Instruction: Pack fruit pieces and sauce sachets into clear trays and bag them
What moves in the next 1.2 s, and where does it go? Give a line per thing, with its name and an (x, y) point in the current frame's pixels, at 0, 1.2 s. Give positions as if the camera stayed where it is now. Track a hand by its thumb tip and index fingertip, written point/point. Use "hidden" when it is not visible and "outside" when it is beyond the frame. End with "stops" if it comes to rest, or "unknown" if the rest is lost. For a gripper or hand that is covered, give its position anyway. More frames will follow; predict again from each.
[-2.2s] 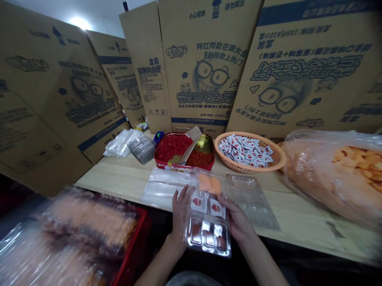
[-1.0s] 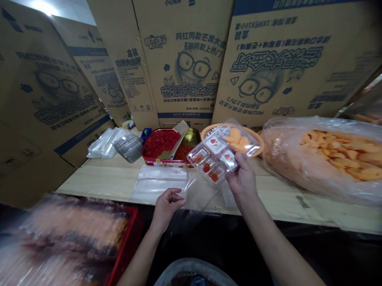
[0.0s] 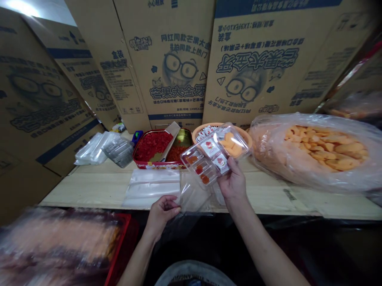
clear tray filled with fruit and sachets: (215, 155) (200, 176)
left hand: (180, 209)/(175, 199) (172, 200)/(171, 194)
right hand: (228, 157)/(230, 152) (212, 168)/(213, 160)

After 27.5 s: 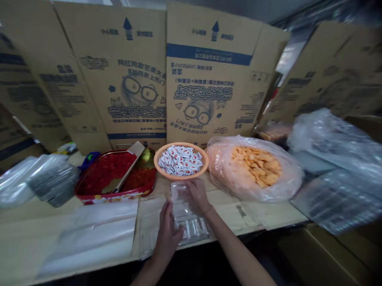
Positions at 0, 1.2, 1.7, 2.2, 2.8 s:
empty clear compartment tray: (189, 213) (190, 215) (191, 213) (211, 213) (205, 214)
orange fruit piece: hidden hidden hidden (212, 187) (201, 192)
left hand: (183, 226)/(175, 205) (186, 206)/(180, 206) (192, 209)/(189, 199) (211, 216)/(206, 193) (202, 217)/(197, 194)
right hand: (186, 185)/(183, 183) (186, 181)/(182, 182) (269, 172)/(263, 173) (221, 193)/(215, 192) (259, 169)/(257, 168)

